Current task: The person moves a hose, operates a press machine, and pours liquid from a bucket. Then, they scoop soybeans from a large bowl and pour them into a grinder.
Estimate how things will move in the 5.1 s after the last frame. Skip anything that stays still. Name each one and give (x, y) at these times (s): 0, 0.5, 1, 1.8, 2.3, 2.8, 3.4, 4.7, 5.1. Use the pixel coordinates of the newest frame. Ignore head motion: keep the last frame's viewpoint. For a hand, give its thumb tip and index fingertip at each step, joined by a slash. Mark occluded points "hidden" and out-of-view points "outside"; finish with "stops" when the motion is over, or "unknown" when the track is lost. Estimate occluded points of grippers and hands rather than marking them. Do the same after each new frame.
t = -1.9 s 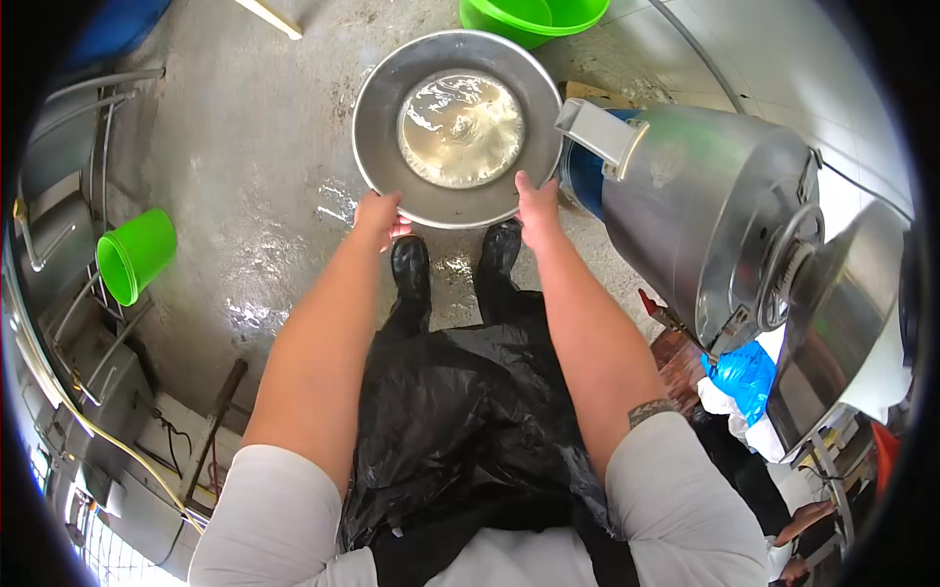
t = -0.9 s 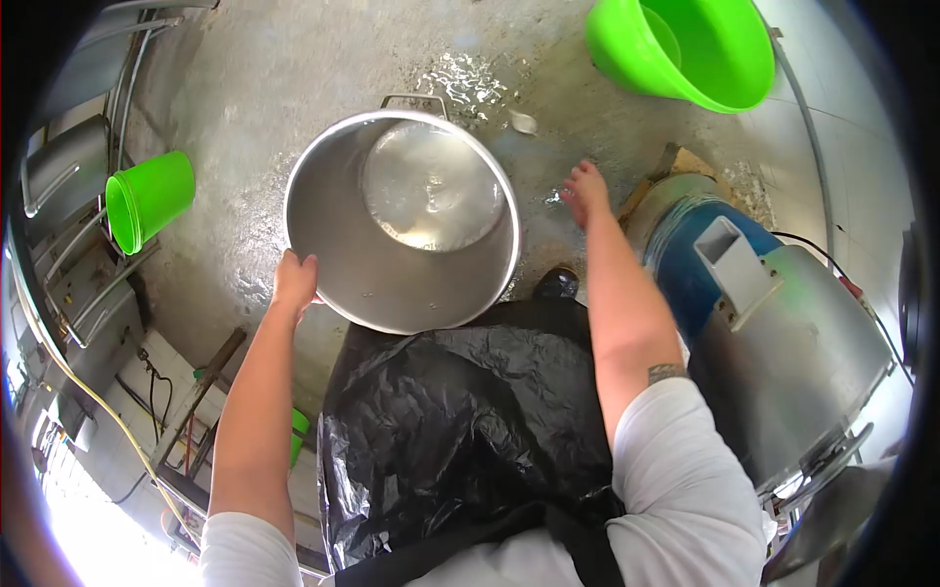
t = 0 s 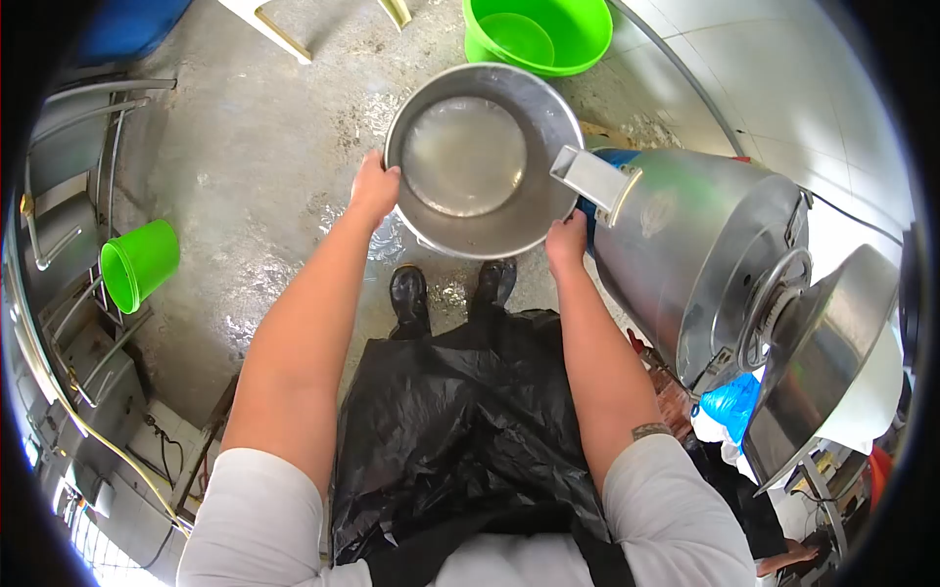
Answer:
left hand: (394, 167)/(385, 165) (331, 381)/(331, 390) (400, 444)/(394, 388) unknown
right hand: (556, 214)/(559, 211) (564, 382)/(566, 372) (611, 537)/(607, 533) (574, 554)/(566, 547) (387, 527)/(381, 518) (424, 542)/(414, 537) outside/(470, 585) outside outside

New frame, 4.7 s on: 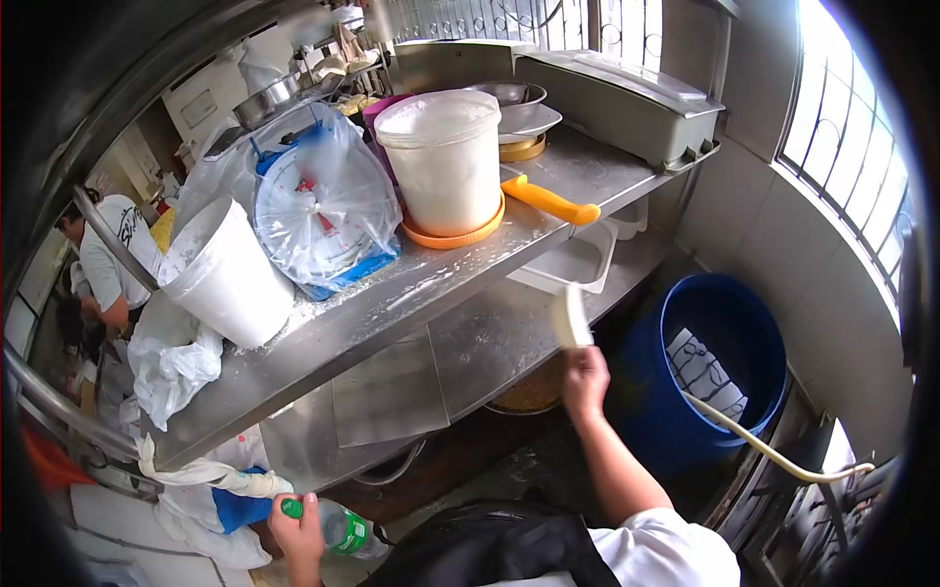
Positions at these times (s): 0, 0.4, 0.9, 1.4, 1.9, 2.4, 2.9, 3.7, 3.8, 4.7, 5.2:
clear Sprite bottle with green label: (342, 530) (342, 504) (119, 535) (103, 399) (113, 395) hidden hidden hidden hidden hidden hidden
small white dish: (573, 317) (618, 151) (594, 144) (594, 144) (594, 144) (594, 144) (594, 144) (594, 144) (594, 144) hidden hidden
left hand: (306, 492)/(301, 499) (307, 478)/(299, 474) unknown
right hand: (570, 345)/(572, 348) (629, 182)/(628, 174) (611, 220)/(613, 200) (401, 375)/(389, 370) (458, 473)/(468, 464) (510, 507)/(519, 498) (550, 575)/(563, 569) (646, 586)/outside outside outside unknown

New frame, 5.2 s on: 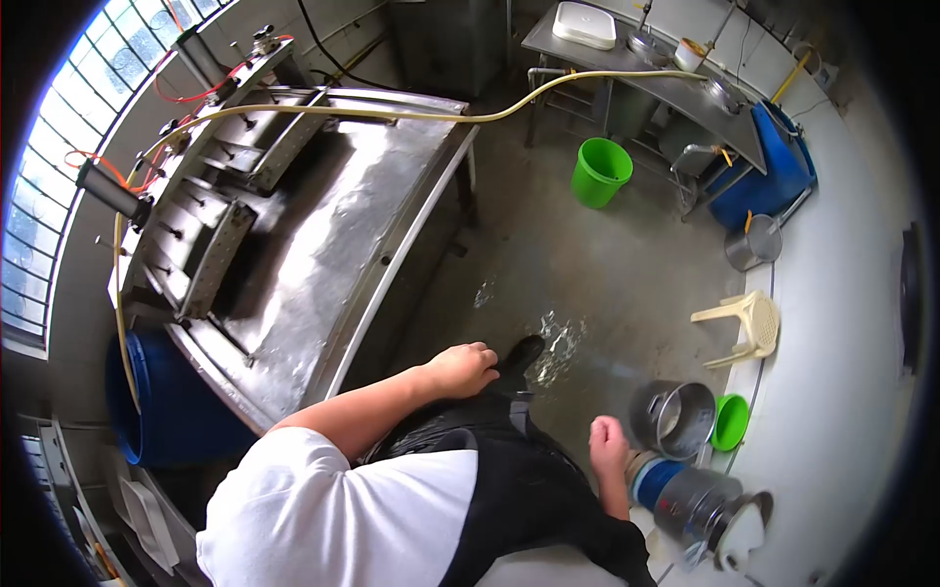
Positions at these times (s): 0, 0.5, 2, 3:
left hand: (494, 371)/(492, 361) (633, 215)/(625, 205) (776, 138)/(770, 138) (758, 97)/(759, 100)
right hand: (597, 421)/(598, 419) (709, 396)/(706, 403) (805, 166)/(802, 169) (786, 106)/(784, 104)

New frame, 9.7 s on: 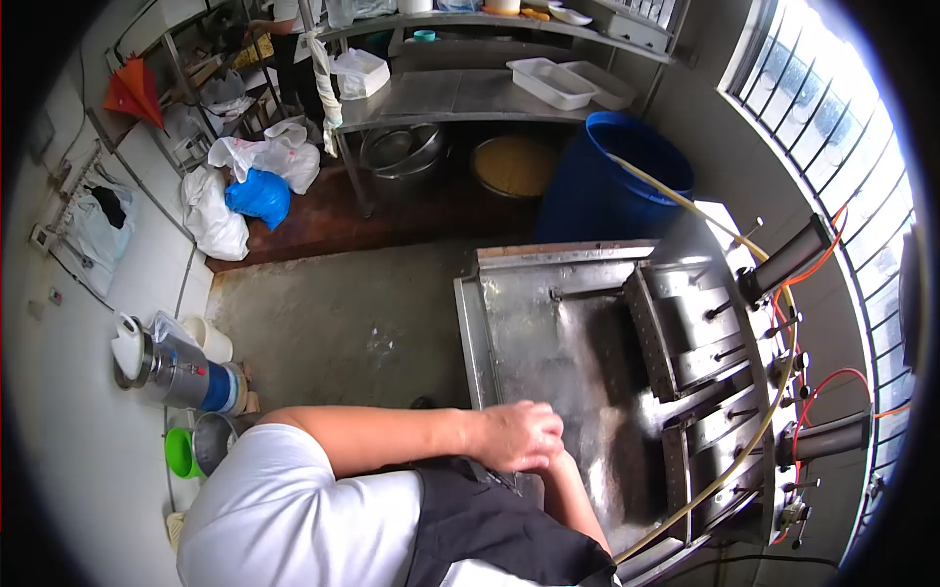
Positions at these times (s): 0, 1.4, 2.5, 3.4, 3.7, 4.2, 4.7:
large metal basin of soybeans: (514, 166) (514, 166) (514, 166) (495, 186) (495, 183) (485, 187) (480, 189)
left hand: (542, 457)/(553, 444) (349, 200)/(347, 199) (439, 122)/(446, 102) (440, 124)/(442, 103) (442, 123)/(444, 103) (435, 122)/(446, 105) (444, 110)/(450, 95)
right hand: (496, 445)/(491, 429) (423, 224)/(432, 225) (469, 206)/(470, 217) (528, 203)/(528, 207) (525, 197)/(524, 201) (489, 201)/(486, 207) (484, 212)/(482, 212)

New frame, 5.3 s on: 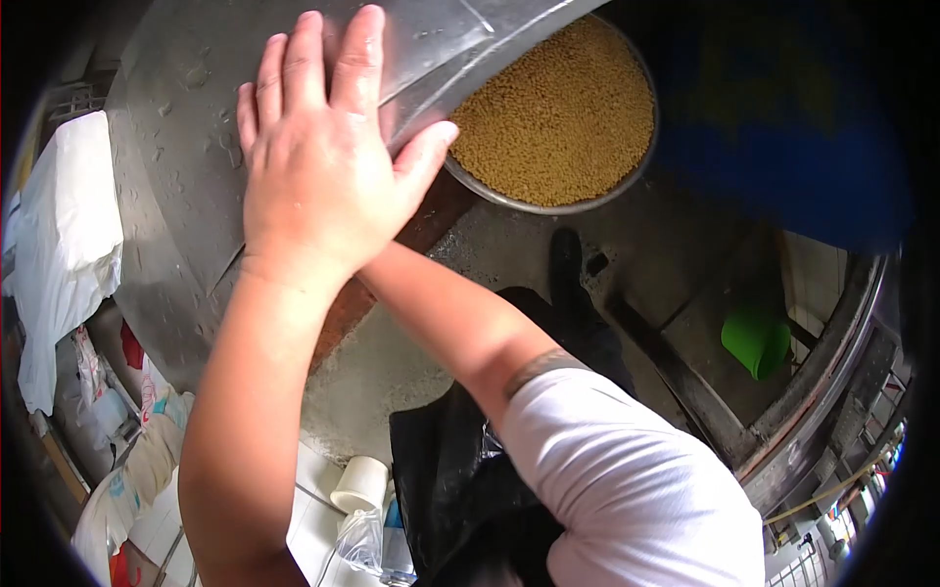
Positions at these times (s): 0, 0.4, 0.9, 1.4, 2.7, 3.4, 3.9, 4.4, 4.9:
small steel bowl: hidden hidden hidden (459, 224) (632, 30) (616, 55) (586, 80) (612, 96) (577, 404)
left hand: (436, 120)/outside (410, 133)/(350, 19) (431, 120)/outside (432, 121)/(375, 1) unknown
right hand: (298, 197)/(297, 177) (308, 162)/(308, 136) (303, 154)/(298, 115) (527, 279)/(513, 253) (661, 57)/(675, 20) (653, 86)/(668, 59) (611, 120)/(613, 114) (643, 146)/(638, 141) (640, 430)/(627, 393)

